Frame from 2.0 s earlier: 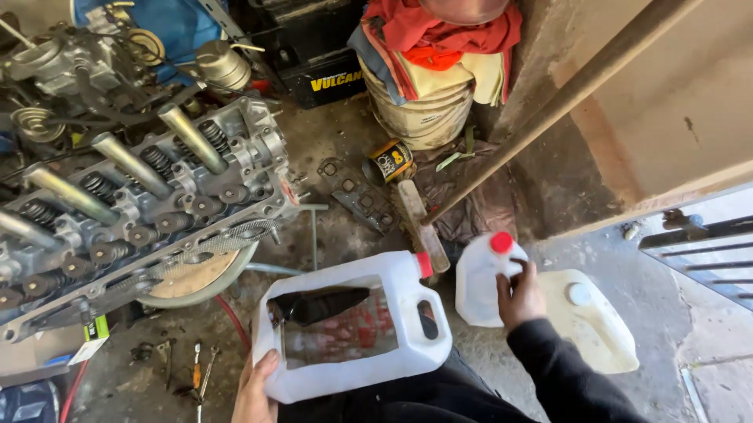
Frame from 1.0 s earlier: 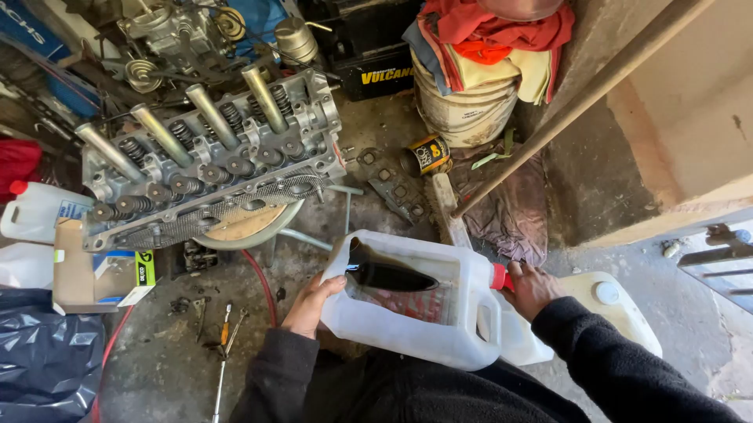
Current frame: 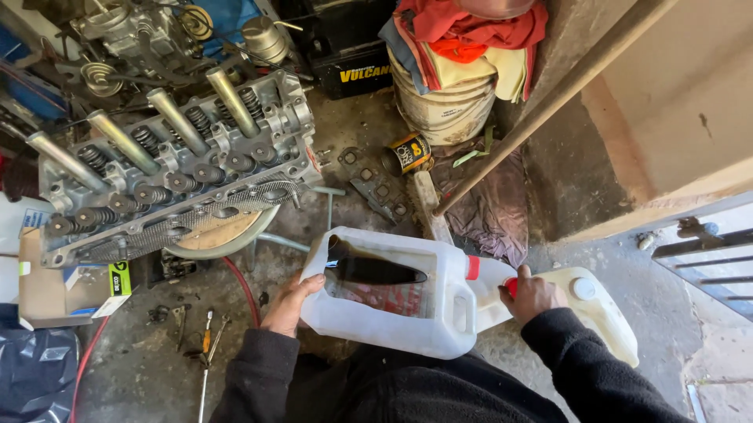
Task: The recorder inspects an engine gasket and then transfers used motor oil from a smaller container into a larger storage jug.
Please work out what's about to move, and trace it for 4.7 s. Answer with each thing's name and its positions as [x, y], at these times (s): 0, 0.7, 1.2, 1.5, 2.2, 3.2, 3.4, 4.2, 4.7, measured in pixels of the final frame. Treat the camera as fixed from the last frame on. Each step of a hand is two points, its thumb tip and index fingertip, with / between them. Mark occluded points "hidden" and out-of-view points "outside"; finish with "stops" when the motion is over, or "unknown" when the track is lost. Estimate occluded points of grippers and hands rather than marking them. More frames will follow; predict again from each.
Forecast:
cut-open white plastic jug: [391, 291] [394, 289] [403, 281] [405, 279] [406, 270] [424, 271] [426, 269] [426, 268] [435, 260]
red screw cap: [473, 268] [474, 267] [485, 265] [489, 265] [493, 258] [515, 276] [508, 275] [517, 282] [509, 311]
red screw cap: [512, 287] [506, 269] [503, 263] [498, 266] [517, 285] [514, 307] [519, 307] [529, 307] [523, 348]
left hand: [318, 281]/[324, 276] [322, 275]/[327, 268] [336, 259]/[340, 252] [337, 254]/[339, 246] [335, 244]/[340, 237] [363, 227]/[366, 219] [366, 225]/[368, 218] [368, 224]/[370, 214] [386, 217]/[372, 206]
right hand: [502, 288]/[525, 277] [494, 281]/[510, 250] [501, 279]/[500, 252] [500, 279]/[502, 255] [524, 255]/[513, 265] [517, 274]/[499, 270] [517, 277]/[502, 269] [513, 297]/[517, 270] [521, 318]/[503, 304]

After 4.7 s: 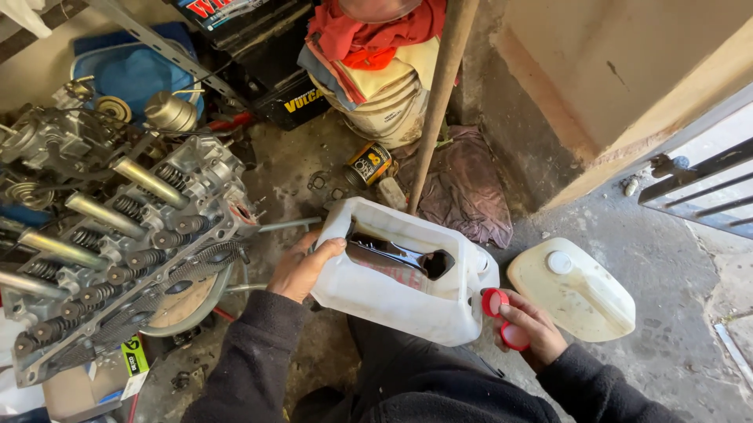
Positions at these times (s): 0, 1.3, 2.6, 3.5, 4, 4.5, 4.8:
cut-open white plastic jug: [400, 271] [426, 268] [449, 258] [452, 254] stops
red screw cap: [494, 302] [507, 298] [505, 290] stops
left hand: [336, 243]/[330, 232] [392, 250]/[347, 224] [436, 249]/[363, 205] [448, 245]/[367, 199] [451, 247]/[365, 201] [456, 248]/[373, 201] [459, 250]/[373, 201]
right hand: [506, 306]/[488, 295] [517, 300]/[494, 295] [512, 295]/[488, 285] stops

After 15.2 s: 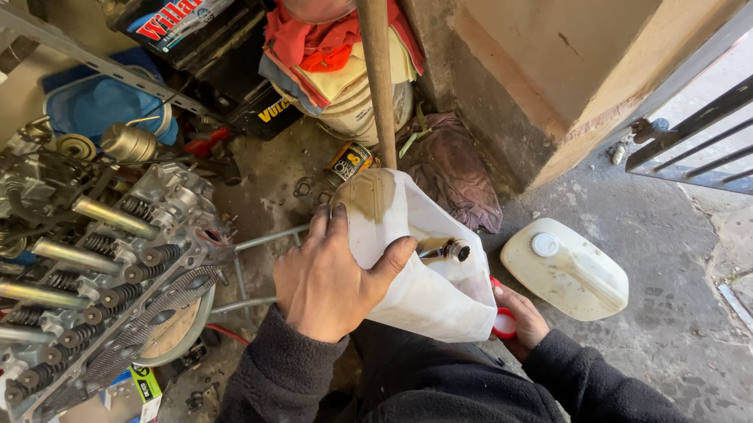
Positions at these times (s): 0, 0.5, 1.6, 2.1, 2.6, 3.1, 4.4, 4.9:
left hand: [410, 247]/[337, 210] [412, 245]/[337, 210] [412, 246]/[337, 210] [412, 245]/[338, 209] [413, 248]/[338, 210] [415, 246]/[340, 210] [412, 246]/[338, 208] [374, 259]/[323, 224]

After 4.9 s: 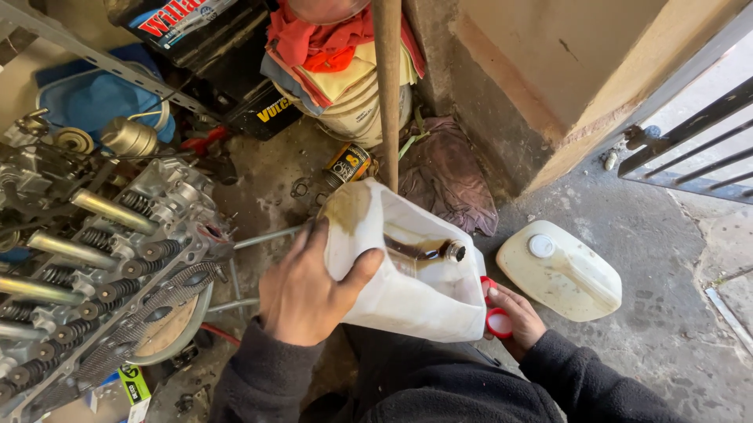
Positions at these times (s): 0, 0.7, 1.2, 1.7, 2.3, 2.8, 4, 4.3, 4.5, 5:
cut-open white plastic jug: [402, 264] [382, 298] [392, 296] [390, 312] [392, 329] [397, 332] [311, 275] [305, 264] [304, 264] [313, 259]
red screw cap: [487, 289] [472, 297] [481, 266] [465, 283] [481, 294] [497, 297] [340, 239] hidden hidden hidden
red screw cap: [499, 323] [494, 330] [504, 298] [493, 295] [506, 317] [518, 326] [483, 319] [519, 325] [528, 323] [510, 305]
left hand: [377, 258]/[324, 223] [307, 308]/[313, 291] [312, 307]/[328, 295] [304, 312]/[321, 301] [304, 324]/[321, 308] [312, 324]/[328, 304] [289, 290]/[262, 297] [284, 272]/[268, 277] [287, 273]/[270, 274] [304, 277]/[267, 273]
right hand: [494, 289]/[474, 283] [477, 300]/[466, 291] [487, 271]/[484, 253] [468, 297]/[464, 265] [485, 289]/[490, 286] [495, 299]/[498, 296] [466, 290]/[466, 296] [501, 296]/[502, 302] [516, 300]/[511, 300] [514, 303]/[509, 283]

